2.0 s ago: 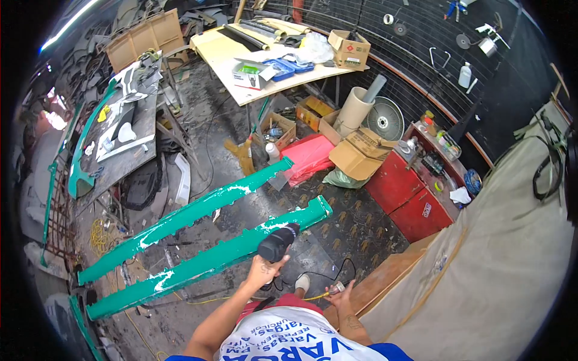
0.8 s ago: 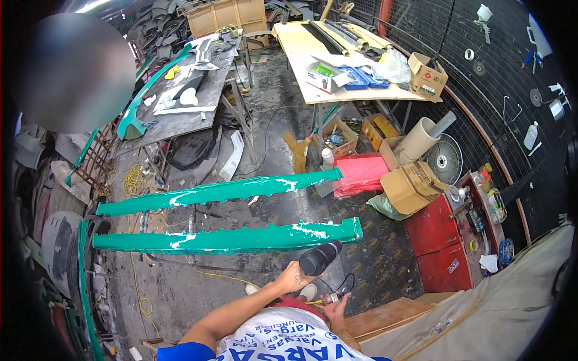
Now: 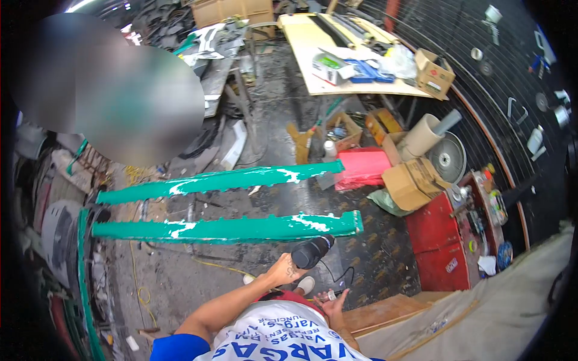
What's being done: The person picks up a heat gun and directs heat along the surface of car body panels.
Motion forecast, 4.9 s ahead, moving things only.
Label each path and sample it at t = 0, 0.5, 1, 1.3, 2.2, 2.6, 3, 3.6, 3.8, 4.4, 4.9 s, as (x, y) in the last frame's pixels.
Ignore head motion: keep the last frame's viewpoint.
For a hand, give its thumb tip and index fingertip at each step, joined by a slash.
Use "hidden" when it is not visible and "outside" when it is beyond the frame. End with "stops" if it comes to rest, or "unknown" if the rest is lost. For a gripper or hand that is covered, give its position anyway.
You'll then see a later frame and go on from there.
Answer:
black heat gun: (311, 253) (235, 257) (244, 266) (211, 259) (266, 97) (290, 51) (320, 137) (363, 218) (333, 206) (170, 209) (201, 176)
yellow extension cord with white socket: (327, 296) (325, 289) (320, 289) (316, 292) (331, 310) (325, 313) (320, 307) (319, 313) (318, 313) (357, 312) (354, 296)
left hand: (309, 268)/(305, 261) (245, 271)/(242, 267) (251, 278)/(251, 270) (224, 269)/(223, 263) (257, 86)/(273, 113) (259, 42)/(297, 75) (299, 135)/(334, 172) (366, 229)/(381, 248) (327, 219)/(344, 234) (168, 238)/(168, 221) (207, 182)/(206, 197)
right hand: (349, 289)/(330, 290) (346, 278)/(327, 284) (340, 276)/(321, 283) (337, 281)/(317, 286) (356, 308)/(335, 305) (350, 315)/(333, 308) (336, 302)/(327, 299) (315, 309)/(317, 306) (321, 309)/(320, 308) (352, 306)/(350, 307) (350, 290)/(350, 291)

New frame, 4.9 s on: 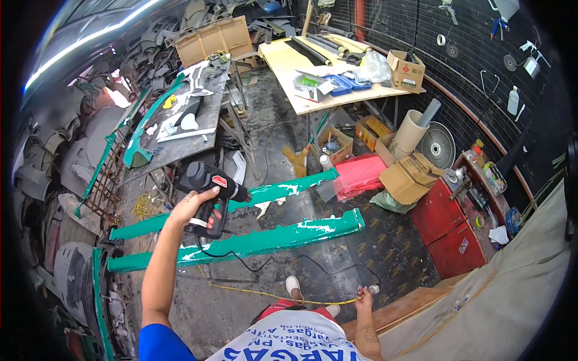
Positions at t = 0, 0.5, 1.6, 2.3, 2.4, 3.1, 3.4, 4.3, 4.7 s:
black heat gun: (212, 185) (267, 163) (296, 162) (293, 212) (294, 212) (296, 140) (324, 129) (301, 134) (293, 140)
yellow extension cord with white socket: (370, 292) (365, 276) (339, 270) (318, 262) (320, 263) (356, 278) stops
left hand: (218, 188)/(217, 204) (276, 166)/(278, 178) (295, 160)/(302, 175) (292, 213)/(302, 223) (291, 213)/(300, 224) (305, 146)/(299, 156) (332, 139)/(325, 146) (306, 146)/(298, 153) (297, 151)/(288, 158)
right hand: (365, 286)/(366, 287) (358, 272)/(360, 273) (333, 263)/(331, 269) (313, 256)/(310, 262) (313, 260)/(311, 264) (348, 272)/(349, 273) (354, 275)/(353, 277) (345, 275)/(344, 280) (345, 277)/(342, 280)

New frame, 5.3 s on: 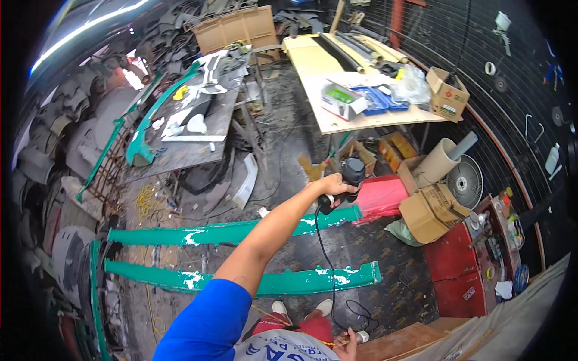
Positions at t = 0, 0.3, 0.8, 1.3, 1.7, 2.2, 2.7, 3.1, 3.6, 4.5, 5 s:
black heat gun: (350, 175) (319, 179) (246, 197) (201, 206) (177, 212) (200, 216) (243, 218) (255, 215) (305, 211) (335, 198) (287, 206)
yellow extension cord with white socket: (358, 338) (349, 335) (312, 340) (282, 337) (271, 335) (289, 347) (308, 348) (314, 346) (325, 352) (310, 346) (318, 336)
left hand: (358, 190)/(344, 197) (323, 194)/(313, 199) (250, 212)/(241, 217) (203, 219)/(199, 225) (182, 224)/(179, 230) (203, 230)/(205, 231) (247, 232)/(245, 235) (260, 231)/(256, 229) (303, 228)/(295, 227) (328, 212)/(318, 210) (281, 221)/(271, 219)
right hand: (350, 330)/(344, 336) (342, 326)/(336, 333) (303, 331)/(301, 336) (272, 329)/(273, 334) (261, 328)/(263, 333) (280, 337)/(282, 343) (300, 338)/(299, 343) (306, 338)/(306, 342) (317, 343)/(317, 347) (303, 337)/(302, 340) (308, 329)/(308, 331)

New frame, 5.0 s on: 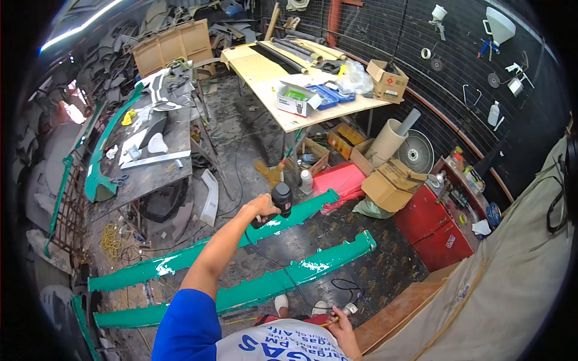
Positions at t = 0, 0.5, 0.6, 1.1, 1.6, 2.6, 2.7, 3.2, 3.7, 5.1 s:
black heat gun: (281, 198) (257, 213) (260, 212) (311, 185) (332, 178) (240, 217) (220, 228) (219, 256) (189, 276) (208, 266)
yellow extension cord with white socket: (346, 310) (347, 301) (347, 302) (358, 306) (355, 311) (350, 297) (347, 297) (346, 296) hidden (353, 309)
left hand: (279, 213)/(268, 214) (258, 228)/(251, 231) (262, 227)/(254, 231) (315, 199)/(301, 201) (335, 191)/(319, 185) (249, 230)/(235, 232) (231, 240)/(217, 244) (234, 259)/(231, 273) (201, 276)/(204, 289) (217, 266)/(222, 271)
right hand: (334, 308)/(335, 310) (333, 301)/(335, 305) (334, 303)/(336, 307) (350, 305)/(350, 312) (346, 309)/(346, 314) (342, 297)/(339, 302) (342, 298)/(340, 301) (340, 314)/(335, 301) (316, 307)/(314, 302) (338, 302)/(338, 307)

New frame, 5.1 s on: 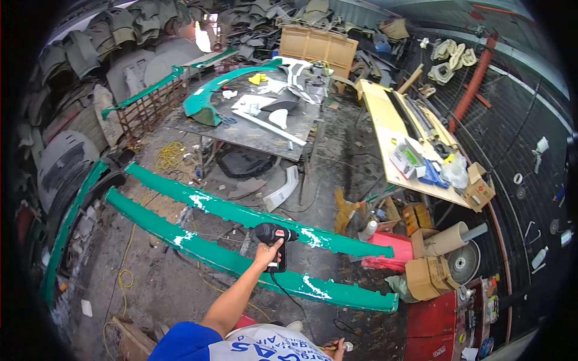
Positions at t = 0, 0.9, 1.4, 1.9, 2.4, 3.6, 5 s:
black heat gun: (274, 235) (210, 204) (203, 206) (179, 195) (163, 188) (149, 197) (125, 213)
yellow extension cord with white socket: (345, 347) (306, 341) (299, 343) (279, 338) (239, 332) (213, 328) (204, 324)
left hand: (283, 240)/(280, 247) (215, 213)/(211, 221) (209, 214)/(206, 223) (187, 201)/(183, 213) (166, 196)/(162, 207) (147, 205)/(148, 207) (124, 223)/(122, 228)
right hand: (338, 334)/(335, 338) (296, 325)/(292, 329) (286, 327)/(283, 330) (269, 324)/(266, 327) (231, 317)/(228, 320) (206, 319)/(205, 320) (197, 315)/(196, 317)

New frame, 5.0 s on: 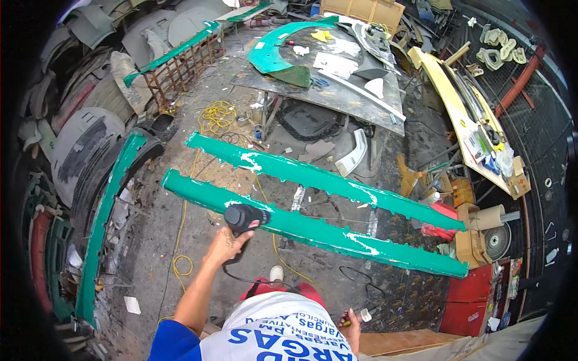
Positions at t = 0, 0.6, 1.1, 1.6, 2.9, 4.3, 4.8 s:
black heat gun: (245, 218) (231, 235) (198, 223) (171, 216) (157, 227) (164, 197) (146, 183)
yellow extension cord with white socket: (360, 317) (352, 316) (332, 315) (307, 311) (288, 306) hidden (247, 285)
left hand: (250, 235)/(241, 239) (242, 252)/(235, 245) (204, 236)/(200, 236) (174, 226)/(175, 229) (163, 228)/(168, 230) (169, 208)/(170, 208) (147, 195)/(148, 192)
right hand: (351, 311)/(348, 313) (341, 311)/(338, 315) (324, 306)/(320, 310) (297, 303)/(294, 307) (275, 302)/(277, 307) (259, 279)/(260, 284) (237, 278)/(238, 282)

